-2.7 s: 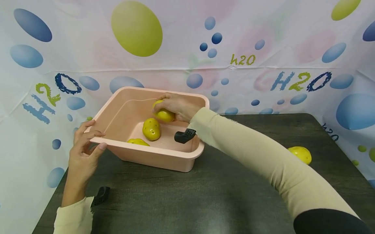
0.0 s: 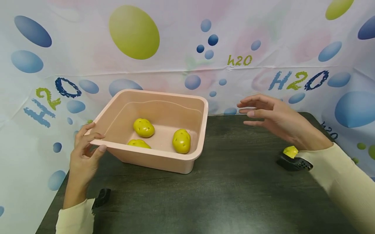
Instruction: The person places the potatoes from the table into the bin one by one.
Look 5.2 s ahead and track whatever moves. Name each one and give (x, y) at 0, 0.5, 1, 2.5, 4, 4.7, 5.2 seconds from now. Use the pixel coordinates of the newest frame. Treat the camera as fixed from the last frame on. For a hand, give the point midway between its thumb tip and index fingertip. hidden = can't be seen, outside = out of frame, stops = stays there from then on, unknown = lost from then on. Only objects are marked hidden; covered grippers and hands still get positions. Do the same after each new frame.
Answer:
large yellow potato: (291, 153) (291, 153) (291, 153) (290, 153) (280, 155) (275, 155) (263, 152)
right hand: (243, 108) (277, 123) (288, 136) (283, 151) (274, 150) (270, 145) (260, 139)

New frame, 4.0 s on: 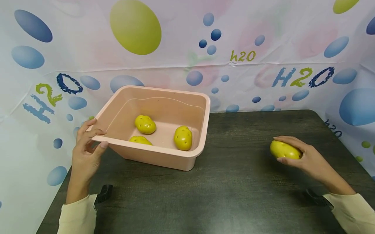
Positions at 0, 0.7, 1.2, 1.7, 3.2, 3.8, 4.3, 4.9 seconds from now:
large yellow potato: (285, 150) (281, 148) (272, 142) (259, 134) (189, 113) (162, 108) (153, 105) (152, 110)
right hand: (277, 147) (273, 143) (263, 137) (250, 130) (176, 109) (148, 104) (140, 98) (140, 104)

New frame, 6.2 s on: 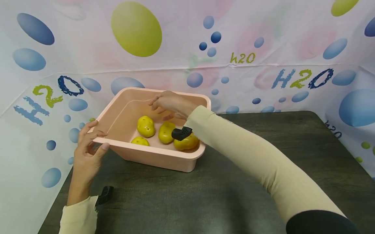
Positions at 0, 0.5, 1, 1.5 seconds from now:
right hand: (150, 106) (172, 107) (208, 117) (235, 126)

